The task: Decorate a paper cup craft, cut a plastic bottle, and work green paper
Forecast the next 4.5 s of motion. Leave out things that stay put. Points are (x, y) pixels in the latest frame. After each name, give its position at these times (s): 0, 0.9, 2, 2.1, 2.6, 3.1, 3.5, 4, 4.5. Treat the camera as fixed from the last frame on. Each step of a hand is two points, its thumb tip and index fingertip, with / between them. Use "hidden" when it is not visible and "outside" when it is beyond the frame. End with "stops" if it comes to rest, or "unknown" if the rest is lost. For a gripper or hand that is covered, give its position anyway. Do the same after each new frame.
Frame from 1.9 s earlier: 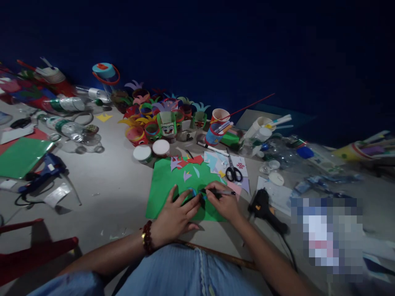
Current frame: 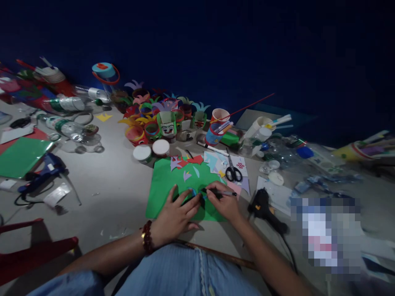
right hand: (209, 190)/(206, 192) (210, 191)/(208, 194) (211, 193)/(208, 195) (211, 193)/(209, 195) (211, 193)/(209, 196) (212, 194)/(209, 197) (211, 195)/(209, 198) (211, 198)/(209, 202) (211, 198)/(210, 202)

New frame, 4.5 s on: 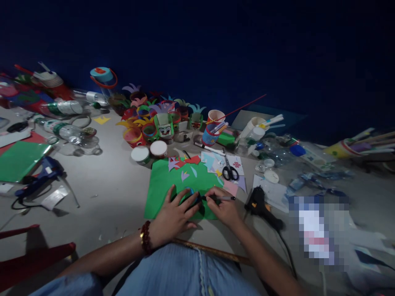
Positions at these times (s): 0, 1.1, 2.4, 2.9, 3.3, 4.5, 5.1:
black and clear pen: (218, 198) (220, 198) (225, 198) (226, 199) (228, 200) (223, 209) (217, 214)
left hand: (197, 227)/(201, 204) (198, 227)/(201, 203) (203, 227)/(203, 199) (203, 227)/(204, 199) (203, 227)/(204, 199) (202, 225)/(202, 201) (191, 217)/(194, 201)
right hand: (208, 196)/(207, 201) (211, 196)/(209, 200) (215, 195)/(213, 199) (216, 195)/(214, 199) (217, 197)/(215, 200) (214, 200)/(206, 194) (210, 201)/(202, 197)

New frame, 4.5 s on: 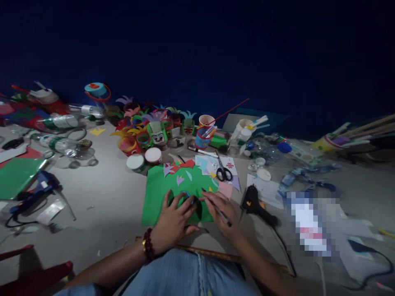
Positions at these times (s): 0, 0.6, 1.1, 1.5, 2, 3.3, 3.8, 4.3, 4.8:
black and clear pen: (217, 210) (213, 216) (214, 216) (214, 211) (213, 211) (219, 198) (219, 196) (214, 192) (213, 192)
left hand: (199, 228)/(198, 204) (187, 220)/(190, 204) (180, 197)/(191, 199) (180, 192)/(192, 192) (177, 194)/(190, 199) (179, 203)/(192, 204) stops
right hand: (208, 202)/(201, 196) (205, 203)/(197, 200) (206, 203)/(198, 200) (205, 203)/(198, 200) (206, 202)/(198, 199) (209, 197)/(209, 199) (206, 195)/(206, 194) (202, 191)/(203, 194) (201, 192)/(202, 194)

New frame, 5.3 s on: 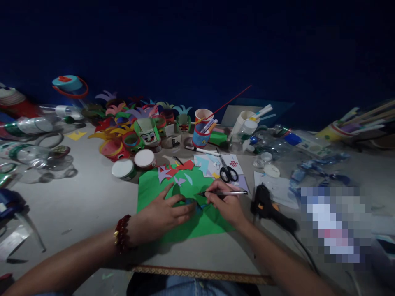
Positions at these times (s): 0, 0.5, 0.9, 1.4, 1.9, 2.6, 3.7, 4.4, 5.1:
black and clear pen: (223, 193) (237, 214) (231, 215) (228, 210) (232, 208) (226, 211) (225, 208) (227, 207) (228, 206)
right hand: (205, 193)/(209, 195) (217, 212)/(217, 209) (216, 214)/(218, 216) (215, 211)/(216, 212) (219, 208)/(221, 209) (211, 214)/(212, 216) (211, 212)/(211, 214) (212, 209)/(213, 212) (214, 207)/(215, 211)

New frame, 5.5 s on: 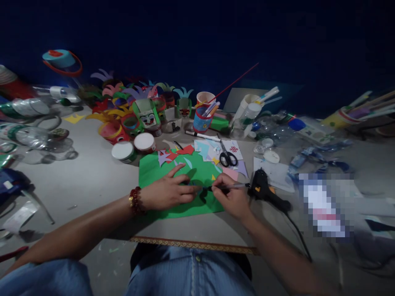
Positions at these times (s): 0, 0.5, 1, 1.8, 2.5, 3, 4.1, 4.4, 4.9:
black and clear pen: (229, 187) (229, 186) (231, 186) (237, 188) (224, 196) (215, 198) (216, 201) (218, 200) (222, 200)
left hand: (187, 198)/(191, 199) (188, 200)/(189, 200) (189, 201)/(188, 200) (187, 192)/(196, 196) (185, 190)/(195, 197) stops
right hand: (214, 187)/(215, 190) (215, 187)/(215, 190) (217, 186)/(218, 190) (219, 187)/(221, 189) (205, 196)/(205, 198) (198, 196)/(198, 199) (200, 198)/(199, 201) (203, 198)/(202, 202) (207, 198)/(207, 203)

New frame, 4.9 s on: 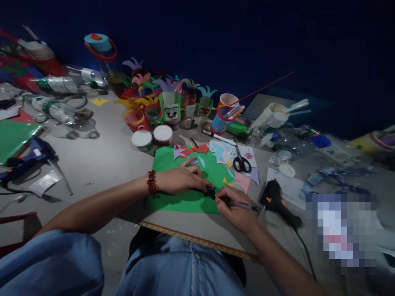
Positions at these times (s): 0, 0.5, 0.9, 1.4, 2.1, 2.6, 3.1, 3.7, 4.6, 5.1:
black and clear pen: (235, 203) (249, 196) (251, 195) (249, 194) (247, 194) (257, 189) (288, 196) (291, 191) (258, 182) (226, 162)
blue paper leaf cutout: (209, 190) (211, 191) (207, 190) (207, 190) (207, 190) (211, 178) (243, 105) (233, 108) hidden hidden
left hand: (196, 187)/(208, 194) (195, 187)/(211, 195) (197, 179)/(204, 180) (195, 180)/(197, 177) (196, 180)/(195, 178) (196, 167)/(196, 167) (225, 97)/(224, 99) (220, 103)/(221, 104) (204, 136)/(206, 137) (187, 184)/(195, 179)
right hand: (219, 198)/(218, 202) (233, 187)/(231, 185) (237, 182)/(232, 176) (237, 184)/(229, 178) (234, 184)/(227, 179) (246, 177)/(233, 169) (280, 180)/(257, 168) (289, 182)/(261, 171) (251, 177)/(248, 188) (222, 162)/(225, 163)

